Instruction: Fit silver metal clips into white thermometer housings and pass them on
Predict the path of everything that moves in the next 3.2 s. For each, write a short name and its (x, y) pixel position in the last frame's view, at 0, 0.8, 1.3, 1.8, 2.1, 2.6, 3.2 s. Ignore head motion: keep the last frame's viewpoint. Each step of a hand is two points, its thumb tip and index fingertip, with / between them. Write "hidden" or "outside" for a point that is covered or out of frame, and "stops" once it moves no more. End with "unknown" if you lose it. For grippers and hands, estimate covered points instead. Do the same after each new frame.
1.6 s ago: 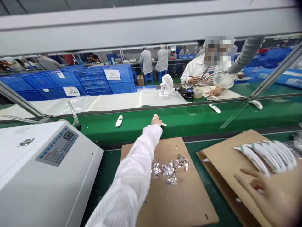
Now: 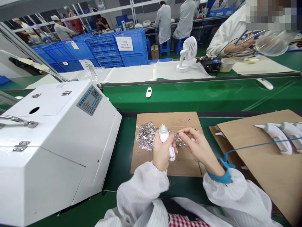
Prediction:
white thermometer housing: (167, 142) (172, 148) (170, 150) (157, 155) (155, 155) (159, 150) (168, 150)
small silver metal clip: (178, 133) (174, 145) (169, 149) hidden hidden hidden hidden
small silver metal clip: hidden hidden hidden hidden hidden (166, 131) (164, 148)
left hand: (177, 134)/(169, 132) (167, 135)/(168, 128) (165, 138)/(165, 131) (150, 143)/(151, 138) (147, 144)/(149, 138) (153, 140)/(155, 135) (161, 138)/(163, 133)
right hand: (178, 134)/(178, 136) (176, 147)/(174, 147) (172, 153)/(170, 153) (162, 126)/(161, 127) (160, 128)/(161, 129) (166, 130)/(168, 132) (166, 148)/(164, 151)

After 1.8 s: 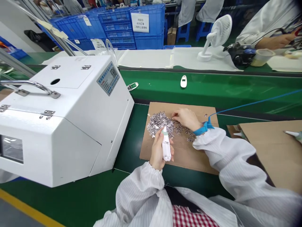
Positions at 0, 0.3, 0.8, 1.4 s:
white thermometer housing: (166, 144) (164, 144) (169, 140) (179, 141)
small silver metal clip: hidden hidden (182, 121) (179, 138)
left hand: (163, 131)/(164, 127) (161, 132)/(161, 127) (167, 129)/(168, 125) (177, 128)/(178, 124)
right hand: (175, 117)/(174, 117) (173, 118)/(173, 120) (184, 120)/(184, 123) (182, 138)/(179, 141)

